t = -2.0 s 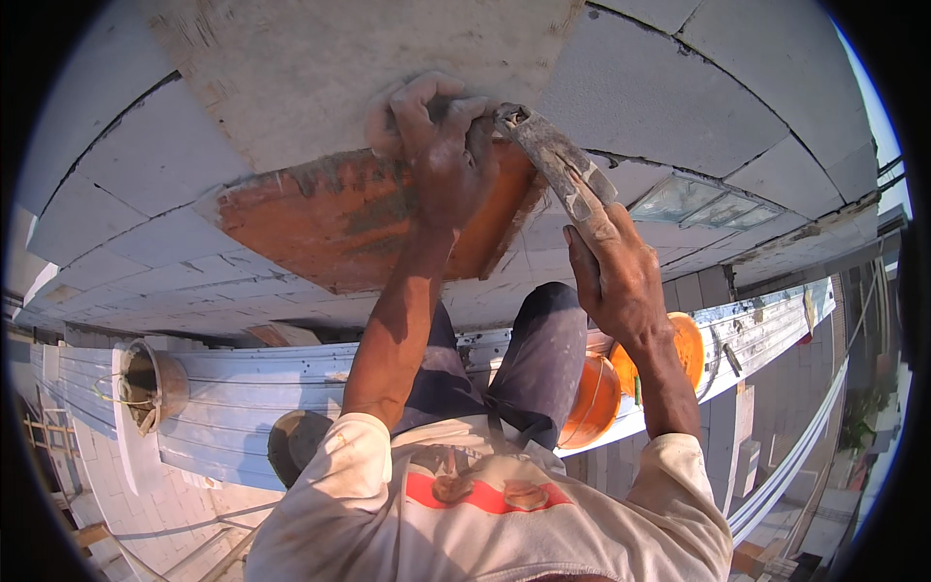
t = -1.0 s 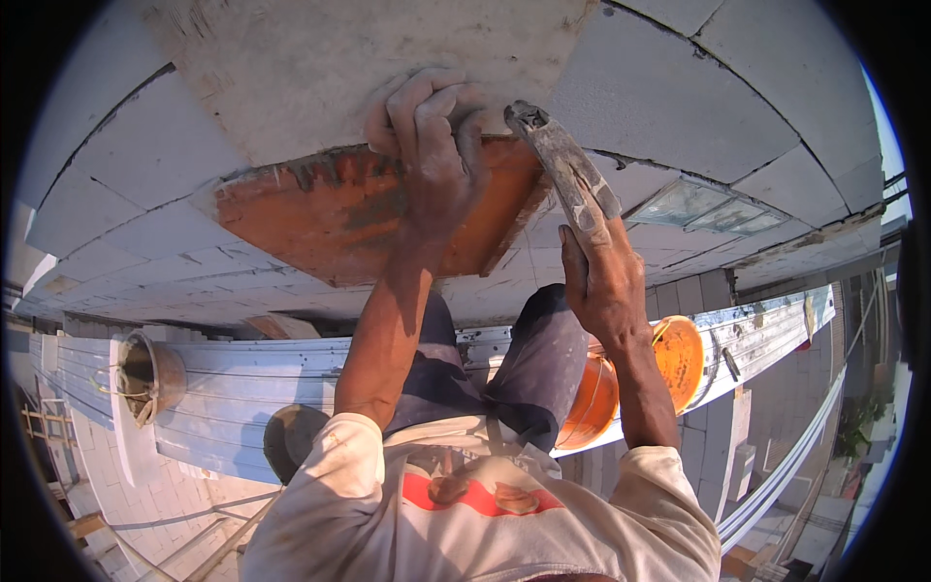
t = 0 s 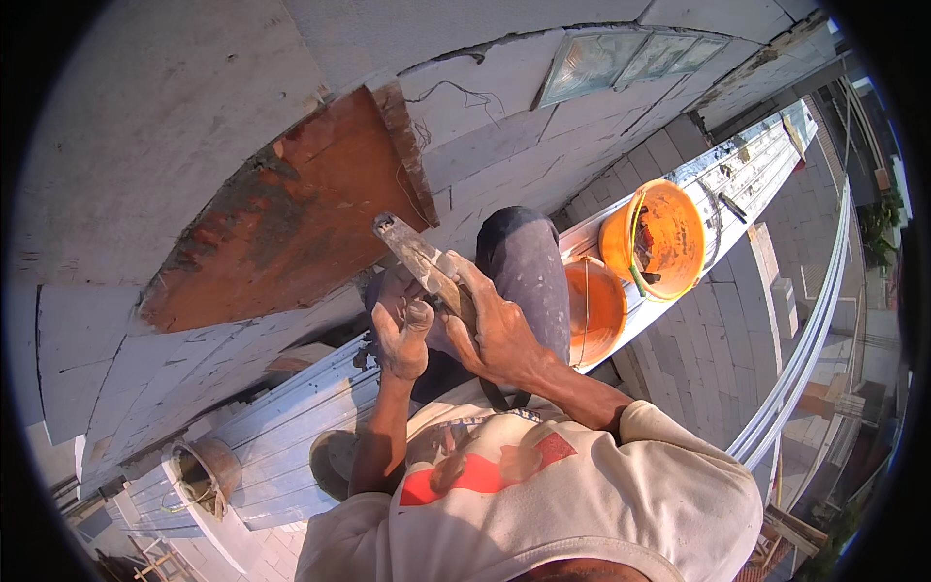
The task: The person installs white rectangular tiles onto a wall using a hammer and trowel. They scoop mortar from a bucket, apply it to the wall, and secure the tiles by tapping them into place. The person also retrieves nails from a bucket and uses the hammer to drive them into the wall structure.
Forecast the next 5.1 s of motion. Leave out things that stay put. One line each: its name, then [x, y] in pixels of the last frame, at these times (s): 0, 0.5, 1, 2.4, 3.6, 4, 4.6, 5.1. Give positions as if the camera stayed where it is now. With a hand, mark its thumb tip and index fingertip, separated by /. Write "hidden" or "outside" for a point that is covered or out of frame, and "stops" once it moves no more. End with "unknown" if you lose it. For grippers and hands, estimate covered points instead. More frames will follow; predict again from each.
claw hammer with wooden handle: [429, 269] [437, 348] [422, 367] [411, 364] [411, 369] [411, 364] [413, 367] [427, 349]
left hand: [421, 301]/[426, 263] [410, 290]/[418, 308] [392, 307]/[392, 318] [385, 320]/[388, 329] [380, 323]/[385, 336] [384, 322]/[387, 332] [380, 323]/[386, 335] [389, 317]/[403, 329]
right hand: [453, 320]/[461, 259] [667, 249]/[662, 249] [638, 230]/[638, 236] [632, 233]/[635, 238] [636, 231]/[638, 233] [627, 228]/[630, 232] [648, 232]/[647, 232] [604, 250]/[599, 235]

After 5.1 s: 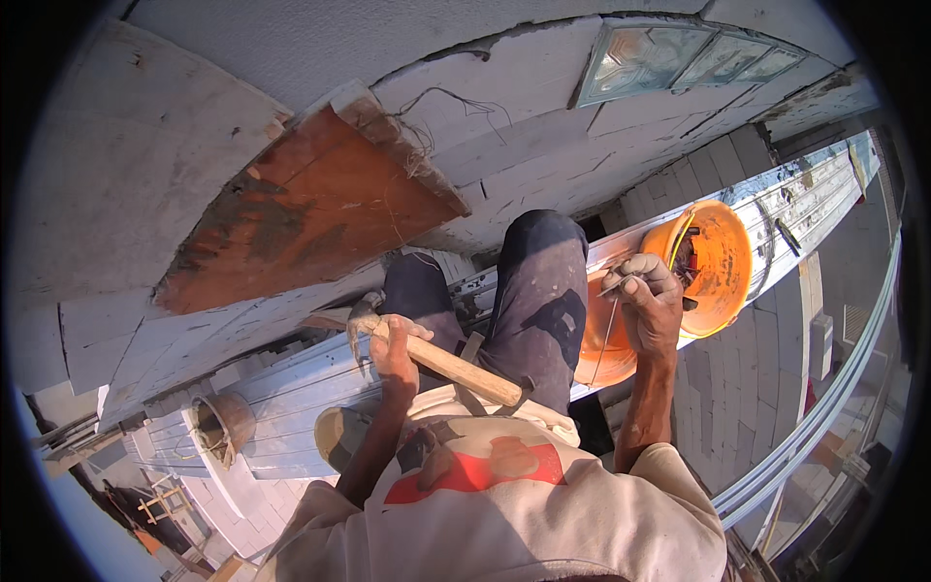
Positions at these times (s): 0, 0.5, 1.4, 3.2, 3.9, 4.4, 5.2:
claw hammer with wooden handle: [429, 354] [392, 328] [310, 291] [169, 256] [171, 262] [143, 284] [154, 288]
small metal nail: [608, 290] hidden hidden [111, 278] hidden hidden hidden
left hand: [394, 318]/[409, 329] [400, 366]/[398, 347] [118, 299]/[117, 300] [115, 289]/[106, 287] unknown
right hand: [626, 286]/[623, 266] [412, 376]/[404, 368] [333, 368]/[329, 295] [216, 306]/[183, 261] [217, 312]/[174, 262] [197, 323]/[154, 279] [200, 327]/[163, 290]

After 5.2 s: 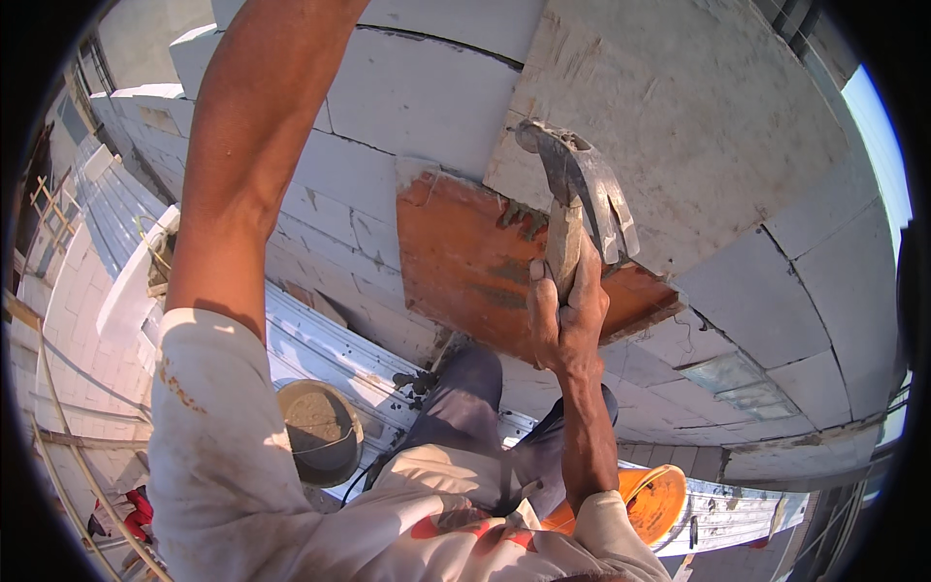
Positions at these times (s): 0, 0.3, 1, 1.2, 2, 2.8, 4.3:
claw hammer with wooden handle: [567, 215] [551, 210] [543, 210] [580, 238] [496, 351] [543, 419] [564, 417]
right hand: [546, 272]/[571, 227] [539, 264]/[548, 241] [524, 261]/[534, 250] [522, 268]/[533, 250] [479, 395]/[497, 354] [629, 479]/[626, 474] [663, 488]/[661, 484]

